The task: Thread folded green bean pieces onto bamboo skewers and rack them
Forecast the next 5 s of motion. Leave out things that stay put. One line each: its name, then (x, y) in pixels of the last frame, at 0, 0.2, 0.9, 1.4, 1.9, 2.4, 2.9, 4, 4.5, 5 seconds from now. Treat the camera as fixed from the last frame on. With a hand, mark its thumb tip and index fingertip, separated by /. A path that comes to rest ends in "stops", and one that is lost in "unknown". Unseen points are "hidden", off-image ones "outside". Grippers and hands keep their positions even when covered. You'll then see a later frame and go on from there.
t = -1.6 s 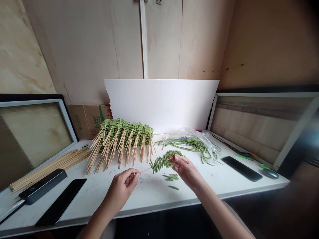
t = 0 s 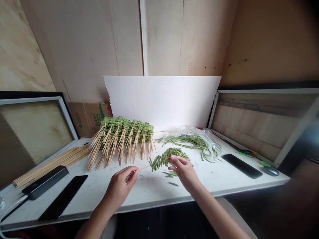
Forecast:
green bean piece: hidden hidden hidden (173, 173) (174, 156) (172, 156) (171, 158) hidden hidden hidden
green bean piece: hidden hidden hidden hidden hidden hidden hidden hidden (173, 171) (174, 156)
right hand: (172, 157)/(169, 157) (172, 158)/(169, 158) (172, 158)/(168, 155) (172, 173)/(173, 175) (177, 152)/(173, 154) (175, 154)/(172, 155) (175, 156)/(172, 157) (174, 168)/(173, 168) (172, 169)/(172, 169) (177, 154)/(173, 155)

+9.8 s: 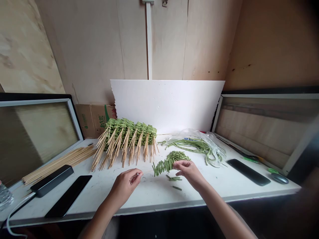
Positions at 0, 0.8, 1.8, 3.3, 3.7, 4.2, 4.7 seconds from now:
bamboo skewer loaded with green beans: (161, 167) (161, 165) (161, 165) (162, 164) (162, 164) (164, 165) (167, 164)
left hand: (141, 174)/(142, 179) (142, 174)/(142, 178) (142, 174)/(143, 178) (143, 174)/(144, 178) (144, 174)/(145, 179) (147, 176)/(148, 181) (147, 179)/(149, 186)
right hand: (174, 164)/(173, 165) (174, 163)/(172, 161) (176, 159)/(175, 161) (177, 158)/(175, 158) (177, 159)/(175, 159) (176, 159)/(175, 158) (180, 155)/(177, 155)

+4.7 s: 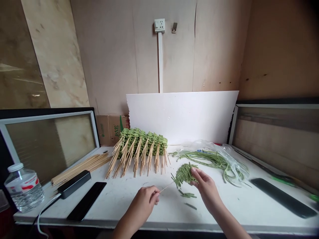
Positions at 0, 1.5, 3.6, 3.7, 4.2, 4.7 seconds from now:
bamboo skewer loaded with green beans: (179, 178) (141, 134) hidden hidden hidden hidden
left hand: (159, 192)/(161, 200) (149, 142)/(146, 140) (86, 170)/(84, 170) (86, 170)/(84, 170) unknown
right hand: (193, 169)/(190, 168) (201, 181)/(197, 182) (198, 181)/(198, 180) (198, 182)/(198, 180) (196, 182)/(195, 182) (195, 182)/(195, 182)

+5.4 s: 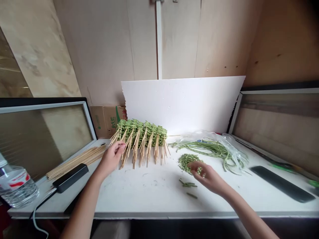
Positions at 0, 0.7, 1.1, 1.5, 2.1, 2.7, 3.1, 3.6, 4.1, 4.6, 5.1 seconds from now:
thin bamboo skewer: (131, 139) (165, 165) (155, 165) (150, 169) (149, 162) (170, 167) (178, 171) (180, 172) (181, 173) (180, 173) (178, 172)
green bean piece: hidden (189, 174) (198, 163) (195, 165) (193, 166) (195, 163) (195, 164) (198, 165) (200, 166) (199, 165) (200, 163)
left hand: (125, 146)/(125, 145) (154, 170)/(153, 174) (155, 169)/(156, 167) (152, 165)/(151, 166) (148, 163)/(145, 159) (160, 174)/(161, 175) (166, 179)/(170, 177) (168, 181)/(171, 179) (169, 182)/(172, 180) (168, 182)/(171, 178) (166, 180)/(167, 181)
right hand: (192, 172)/(188, 168) (189, 175)/(189, 175) (200, 162)/(196, 163) (196, 163)/(194, 168) (194, 165)/(191, 168) (196, 164)/(193, 162) (197, 162)/(193, 163) (201, 164)/(196, 163) (203, 162)/(197, 164) (201, 163)/(195, 164) (204, 161)/(198, 162)

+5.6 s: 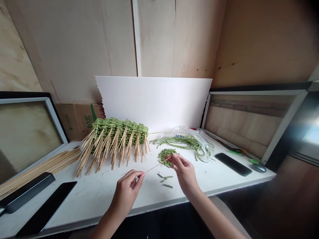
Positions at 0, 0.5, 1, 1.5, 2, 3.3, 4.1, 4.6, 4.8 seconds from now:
green bean piece: (171, 157) (160, 165) (159, 166) (156, 163) (153, 161) (157, 166) (157, 167) stops
green bean piece: hidden hidden hidden hidden (168, 171) (172, 157) (170, 158) (169, 160) (165, 163)
right hand: (174, 155)/(169, 156) (163, 163)/(159, 165) (161, 164)/(158, 167) (163, 164)/(158, 162) (169, 171)/(168, 172) (174, 154)/(171, 156) (173, 156)/(170, 157) (173, 157)/(170, 158) (169, 160)/(166, 161)

